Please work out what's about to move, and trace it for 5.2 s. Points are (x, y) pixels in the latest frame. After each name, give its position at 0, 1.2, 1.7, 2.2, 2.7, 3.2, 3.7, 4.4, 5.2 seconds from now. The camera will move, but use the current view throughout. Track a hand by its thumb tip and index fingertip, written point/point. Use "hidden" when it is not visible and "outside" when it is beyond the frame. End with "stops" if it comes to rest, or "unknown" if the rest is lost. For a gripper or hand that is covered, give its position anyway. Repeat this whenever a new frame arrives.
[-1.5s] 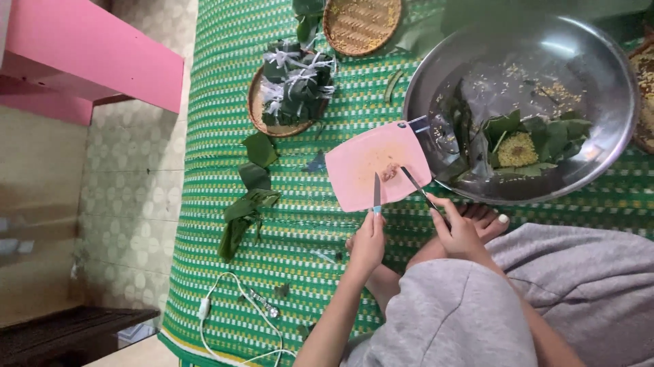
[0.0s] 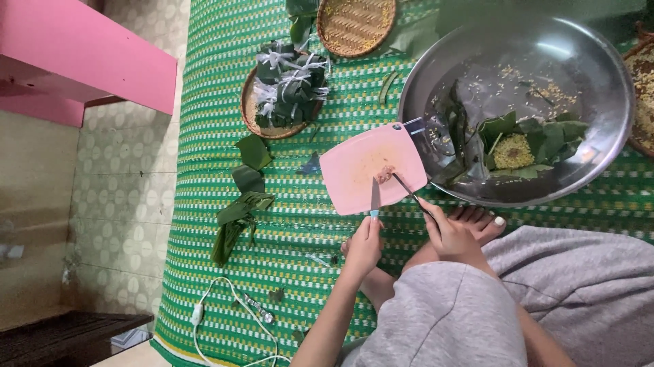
small knife with light blue handle: (375, 202) (378, 205) (380, 205) (380, 193) (375, 203) (383, 200) (384, 189) (379, 202) (377, 186)
black knife: (414, 197) (422, 196) (412, 194) (404, 197) (412, 193) (409, 194) (408, 197) (416, 194) (408, 183)
left hand: (373, 219)/(380, 232) (376, 218)/(387, 228) (378, 214)/(387, 223) (378, 203)/(388, 213) (373, 214)/(385, 222) (380, 208)/(387, 217) (381, 200)/(390, 208) (376, 212)/(386, 222) (374, 194)/(384, 208)
right hand: (429, 222)/(420, 204) (432, 218)/(424, 201) (425, 218)/(415, 200) (412, 214)/(405, 202) (424, 215)/(415, 198) (424, 217)/(414, 200) (422, 219)/(413, 205) (427, 215)/(417, 198) (420, 205)/(412, 190)

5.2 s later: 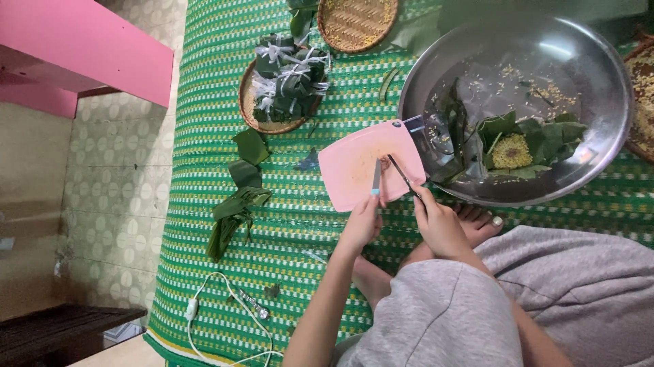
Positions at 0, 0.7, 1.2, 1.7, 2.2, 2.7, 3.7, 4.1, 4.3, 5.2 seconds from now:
black knife: (408, 182) (396, 174) (399, 192) (392, 180) (404, 184) (399, 175) (395, 180) (399, 191) (401, 192) (398, 188)
left hand: (373, 193)/(382, 206) (376, 198)/(385, 210) (375, 200)/(385, 212) (378, 200)/(387, 210) (376, 206)/(385, 217) (376, 204)/(387, 213) (388, 201)/(393, 213) stops
right hand: (419, 204)/(411, 189) (404, 192)/(399, 180) (411, 215)/(404, 203) (401, 199)/(394, 187) (410, 205)/(407, 196) (408, 194)/(403, 186) (402, 206)/(396, 190) (411, 220)/(405, 201) (415, 221)/(408, 203) (405, 210)/(402, 197)

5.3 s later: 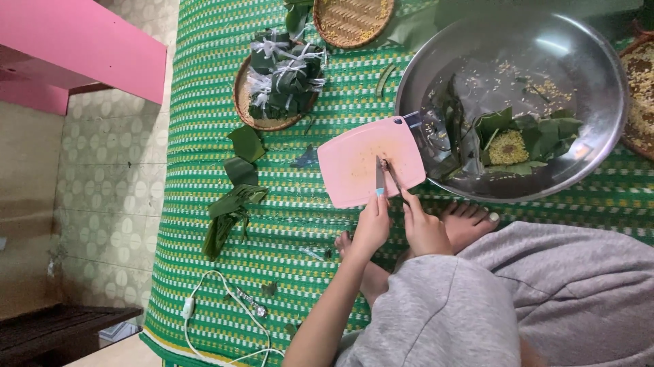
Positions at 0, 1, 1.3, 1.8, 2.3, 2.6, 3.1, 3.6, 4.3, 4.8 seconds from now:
black knife: (399, 187) (396, 183) (396, 180) (392, 176) (389, 171) (393, 178) (399, 172) (399, 179) (394, 176) (401, 178)
right hand: (407, 211)/(403, 194) (407, 209)/(402, 193) (409, 210)/(400, 189) (409, 202)/(391, 176) (407, 202)/(389, 177) (411, 210)/(393, 181) (408, 202)/(401, 182) (409, 206)/(403, 191) (404, 205)/(399, 188) (410, 204)/(405, 185)

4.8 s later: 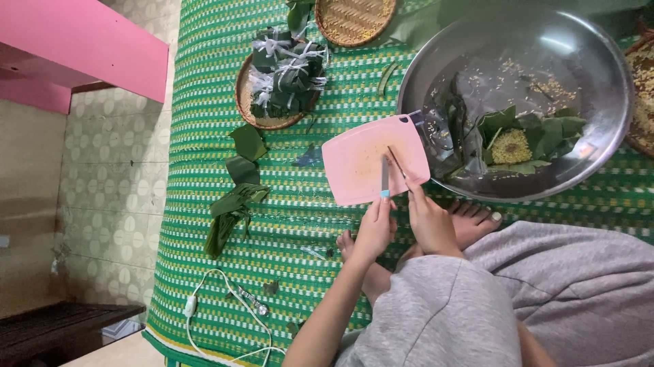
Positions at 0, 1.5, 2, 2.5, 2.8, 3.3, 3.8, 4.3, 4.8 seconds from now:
right hand: (413, 203)/(408, 184) (407, 197)/(402, 181) (405, 204)/(399, 183) (416, 212)/(408, 189) (409, 196)/(404, 179) (405, 200)/(401, 184) (406, 206)/(402, 188) (421, 218)/(413, 195) (411, 195)/(407, 178)

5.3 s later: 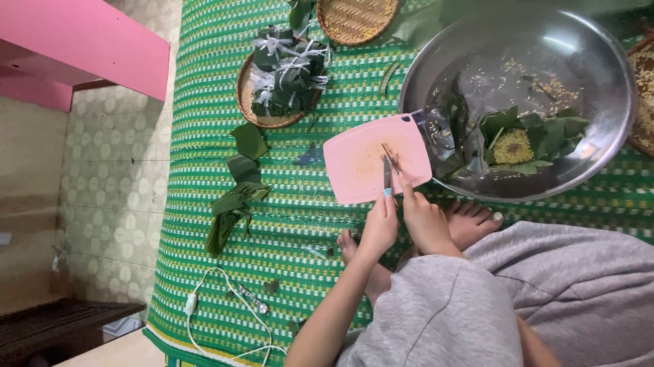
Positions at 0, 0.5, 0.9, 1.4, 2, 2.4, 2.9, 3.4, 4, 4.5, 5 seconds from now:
small knife with light blue handle: (387, 180) (388, 181) (389, 181) (386, 181) (387, 182) (387, 181) (386, 180) (387, 181) (384, 180) (384, 187) (400, 194)
black knife: (399, 171) (407, 185) (408, 174) (404, 181) (404, 173) (405, 182) (401, 171) (397, 167) (398, 171) (415, 183) (421, 177)
left hand: (390, 197)/(396, 210) (390, 197)/(395, 211) (391, 198)/(397, 211) (388, 197)/(395, 209) (390, 198)/(396, 211) (389, 198)/(395, 212) (390, 198)/(396, 211) (389, 197)/(395, 211) (388, 195)/(394, 209) (385, 206)/(391, 211) (398, 220)/(399, 214)
right hand: (409, 204)/(403, 182) (422, 219)/(411, 194) (415, 202)/(411, 180) (416, 213)/(406, 187) (410, 198)/(406, 183) (417, 214)/(408, 189) (410, 201)/(404, 183) (404, 199)/(398, 172) (408, 203)/(400, 177) (421, 209)/(418, 190) (426, 198)/(427, 183)

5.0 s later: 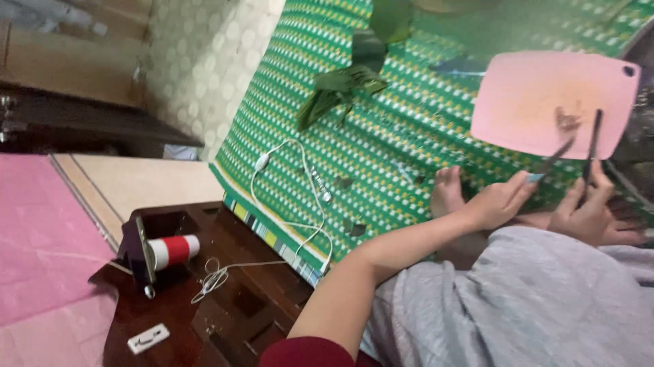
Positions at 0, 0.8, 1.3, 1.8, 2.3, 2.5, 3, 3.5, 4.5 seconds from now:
small knife with light blue handle: (548, 164) (547, 172) (536, 167) (548, 142) (569, 136) (564, 140) (561, 140) (562, 138) (570, 134)
black knife: (592, 155) (578, 166) (574, 162) (573, 151) (582, 145) (579, 144) (590, 142) (586, 139) (584, 137)
small piece of meat: (566, 121) (566, 121) (566, 121) (583, 121) (603, 121) (603, 123) (608, 123) (605, 124) (611, 121)
left hand: (528, 191)/(528, 185) (525, 192)/(529, 195) (519, 188)/(524, 171) (530, 163)/(540, 146) (544, 157)/(562, 140) (542, 155)/(545, 145) (540, 154)/(545, 146) (540, 153)/(544, 145) (546, 153)/(551, 145)
right hand: (579, 182)/(596, 165) (570, 194)/(585, 173) (561, 188)/(580, 163) (561, 186)/(576, 158) (570, 186)/(581, 150) (571, 181)/(581, 144) (583, 177)/(596, 137) (576, 180)/(588, 143) (569, 175)/(581, 146)

